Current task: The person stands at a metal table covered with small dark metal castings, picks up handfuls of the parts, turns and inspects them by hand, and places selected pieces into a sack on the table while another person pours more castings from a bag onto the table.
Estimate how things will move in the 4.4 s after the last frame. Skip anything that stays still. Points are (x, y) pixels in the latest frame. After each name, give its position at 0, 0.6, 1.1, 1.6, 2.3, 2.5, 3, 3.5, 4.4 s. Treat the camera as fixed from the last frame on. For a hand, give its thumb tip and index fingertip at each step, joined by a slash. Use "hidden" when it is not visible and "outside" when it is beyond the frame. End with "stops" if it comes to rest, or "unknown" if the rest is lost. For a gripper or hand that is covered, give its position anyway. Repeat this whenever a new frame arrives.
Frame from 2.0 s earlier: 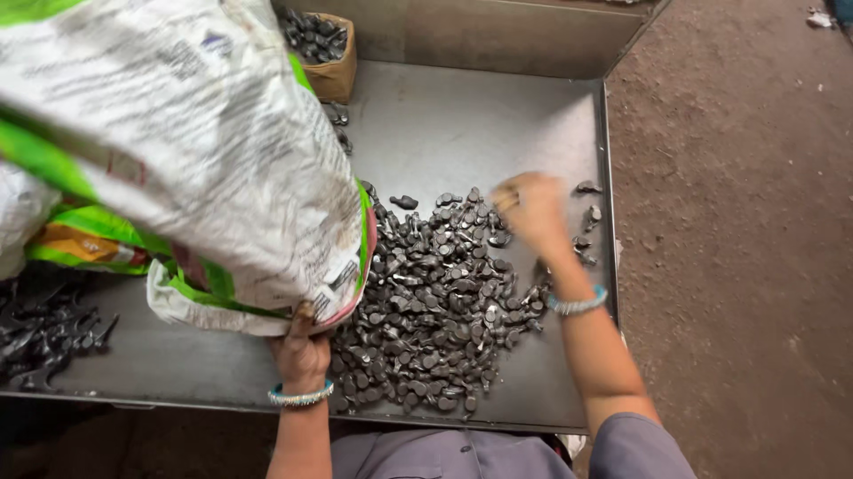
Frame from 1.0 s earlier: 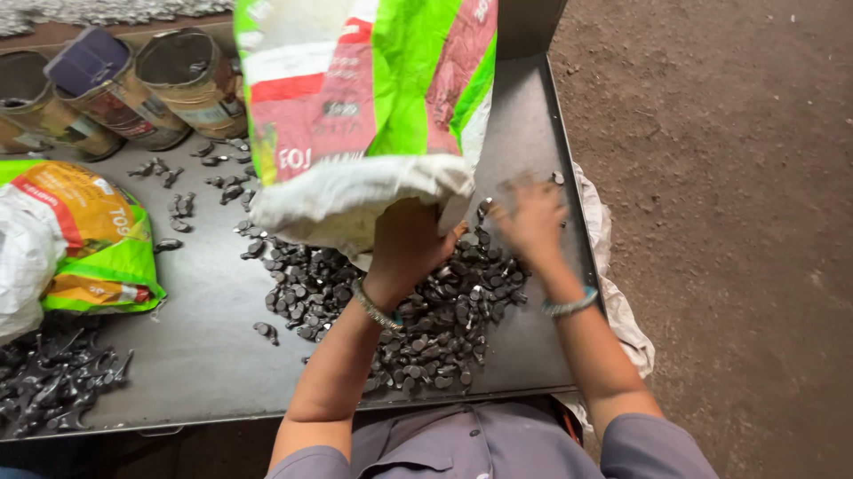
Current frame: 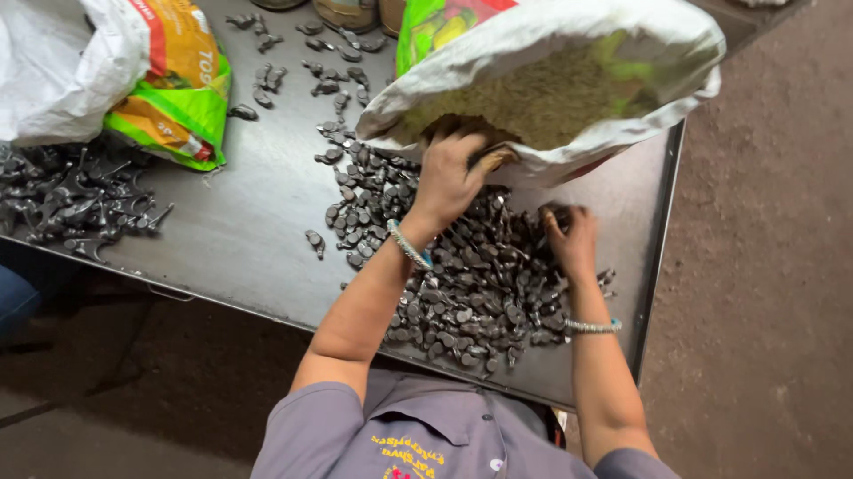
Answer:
green, pink and white woven sack: (540, 80) (542, 78) (561, 104) (554, 196) (552, 219) (553, 206) (531, 211) (522, 197) (591, 132)
pile of small dark metal castings: (446, 266) (434, 266) (461, 276) stops
left hand: (504, 155)/(497, 142) (524, 176)/(512, 164) (551, 250)/(554, 232) (544, 327)/(555, 310) (450, 136)/(469, 138) (408, 131)/(441, 136) (388, 183)/(395, 166) (421, 142)/(441, 143) (511, 111)/(485, 84)
right hand: (540, 206)/(552, 197) (466, 166)/(475, 126) (595, 268)/(604, 250) (612, 217)/(736, 209) (643, 248)/(608, 229) (694, 244)/(662, 217) (677, 285)/(660, 263) (620, 220)/(583, 204) (753, 185)/(702, 175)

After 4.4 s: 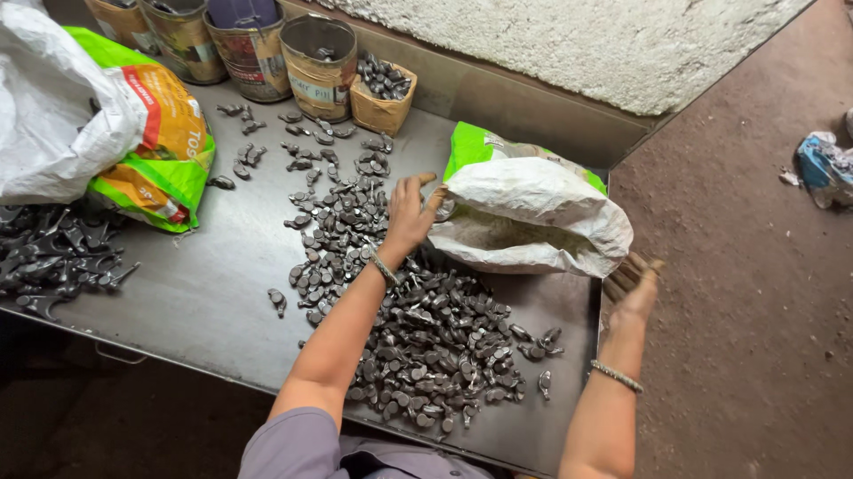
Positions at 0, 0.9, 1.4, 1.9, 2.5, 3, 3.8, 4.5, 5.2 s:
green, pink and white woven sack: (530, 206) (534, 196) (529, 194) (522, 240) stops
pile of small dark metal castings: (413, 319) (413, 319) (413, 319) (413, 319) (401, 300) (398, 286) stops
left hand: (460, 187)/(438, 165) (524, 161)/(544, 133) (528, 146)/(551, 120) (473, 264)/(490, 216) (374, 425)/(376, 355) (370, 378)/(382, 315) (347, 383)/(326, 350) (361, 401)/(341, 389) (427, 406)/(412, 394)
right hand: (667, 251)/(628, 244) (469, 214)/(485, 202) (484, 227)/(505, 225) (502, 323)/(511, 297) (438, 446)/(449, 396) (436, 398)/(449, 353) (464, 393)/(483, 363) (500, 397)/(489, 391) (490, 377)/(510, 360)

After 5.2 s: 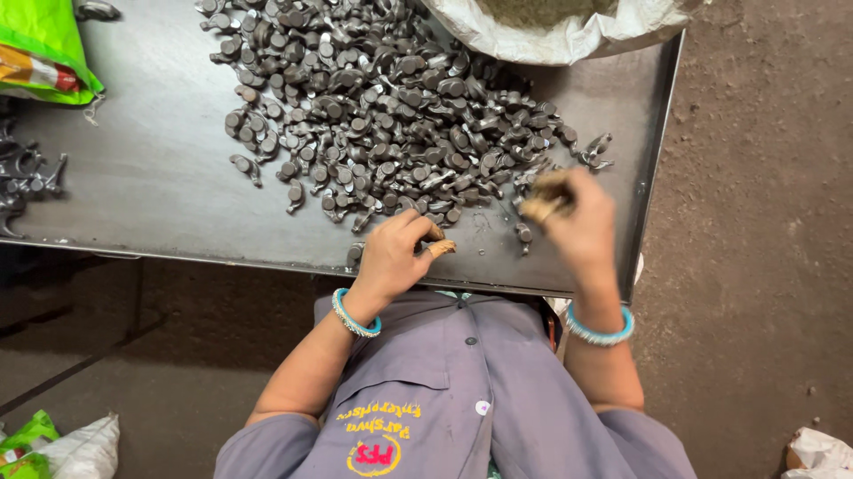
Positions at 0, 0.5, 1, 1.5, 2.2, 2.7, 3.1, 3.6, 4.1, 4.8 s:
handful of dark metal castings: hidden (504, 226) (494, 238) (457, 253) (466, 264) (468, 262) (470, 263) (470, 260) (463, 270) (464, 272)
left hand: (453, 248)/(434, 238) (492, 253)/(482, 216) (476, 244)/(476, 232) (459, 224)/(471, 238) (468, 240)/(484, 249) (459, 231)/(487, 248) (469, 236)/(487, 257) (462, 233)/(490, 247) (464, 241)/(484, 255) (467, 244)/(484, 257)
right hand: (521, 207)/(544, 185) (515, 226)/(525, 213) (511, 229)/(508, 220) (510, 219)/(523, 202) (520, 230)/(529, 216) (524, 223)/(523, 213) (537, 194)/(544, 179) (510, 248)/(511, 235) (534, 248)/(529, 237) (532, 243)/(547, 225)

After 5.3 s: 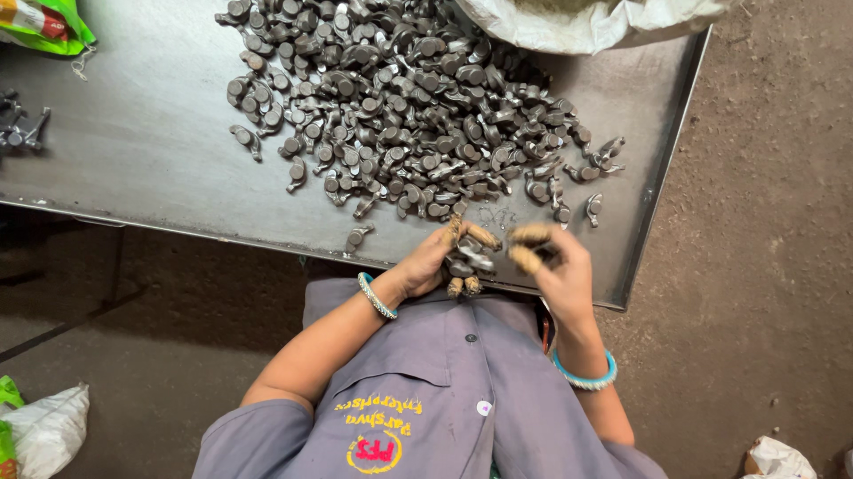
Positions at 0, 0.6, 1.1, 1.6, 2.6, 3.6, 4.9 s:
small metal casting: hidden hidden hidden hidden hidden (564, 213) (534, 229)
right hand: (519, 247)/(524, 232) (506, 228)/(528, 212) (539, 230)/(530, 221) (526, 210)/(538, 195) (540, 233)/(537, 218) (552, 224)/(572, 205) (523, 241)/(549, 220)

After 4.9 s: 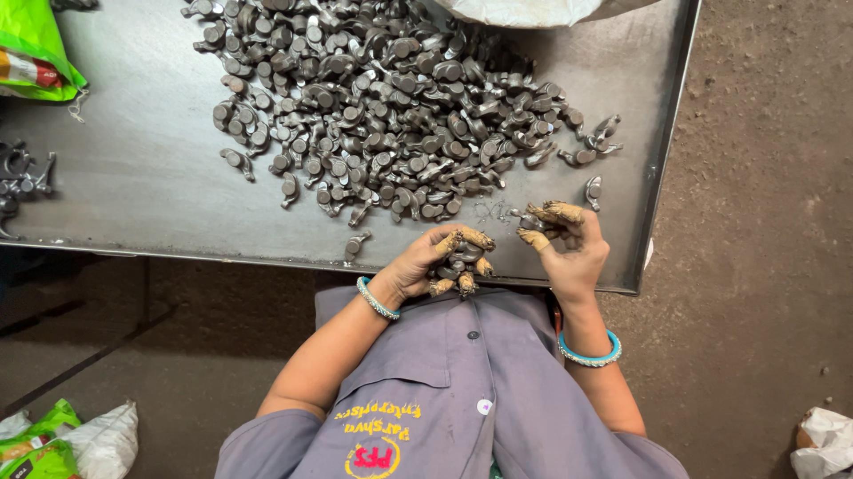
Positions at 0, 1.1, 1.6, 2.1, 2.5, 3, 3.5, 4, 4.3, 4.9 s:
handful of dark metal castings: (457, 261) (464, 249) (473, 215) hidden hidden hidden hidden hidden hidden hidden
small metal casting: (593, 192) (593, 192) (593, 192) (595, 187) (542, 217) (510, 234) (468, 245) hidden hidden hidden
small metal casting: (530, 221) (527, 219) (566, 247) (587, 251) stops
left hand: (454, 236)/(484, 241) (466, 230)/(486, 225) (476, 183)/(500, 187) unknown
right hand: (527, 231)/(552, 207) (543, 203)/(525, 209) (563, 229)/(560, 242) (562, 188)/(599, 179) (553, 220)/(562, 199) (528, 234)/(529, 212) (494, 238)/(502, 220) (498, 199)/(491, 179) (522, 222)/(510, 197) (519, 216)/(530, 195)

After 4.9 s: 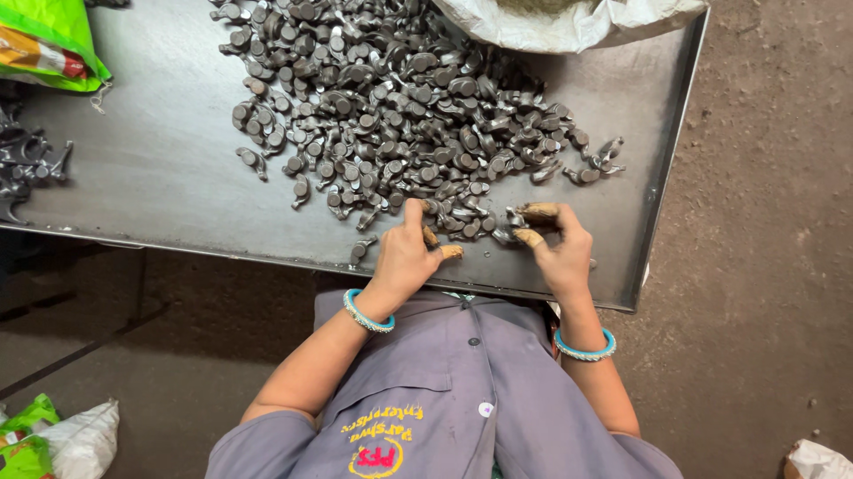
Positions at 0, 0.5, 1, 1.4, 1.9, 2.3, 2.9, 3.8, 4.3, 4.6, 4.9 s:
small metal casting: (592, 263) (610, 257) (626, 252) stops
small metal casting: (514, 220) (531, 234) (553, 264) (571, 257) (598, 246) stops
small bunch of metal castings: hidden (518, 248) (518, 248) (518, 248) (523, 252) (507, 253) (450, 249) (475, 276) (451, 253) (412, 232) (414, 224)
small metal casting: hidden hidden hidden hidden hidden hidden hidden hidden (507, 232) (512, 238) (531, 239)
left hand: (457, 247)/(423, 212) (480, 239)/(448, 199) (475, 248)/(449, 209) (476, 242)/(457, 212) (486, 259)/(477, 234) (492, 261)/(484, 252) (457, 223)/(464, 231) (490, 245)/(501, 260) (459, 222)/(476, 234) (438, 238)/(441, 229) (434, 230)/(436, 209)
right hand: (520, 231)/(533, 210) (537, 245)/(553, 229) (553, 273)/(562, 270) (562, 258)/(571, 248) (527, 260)/(539, 240) (522, 260)/(528, 238) (507, 216)/(518, 196) (529, 235)/(525, 229) (508, 253)/(515, 224) (508, 252)/(521, 230) (531, 245)/(537, 226)

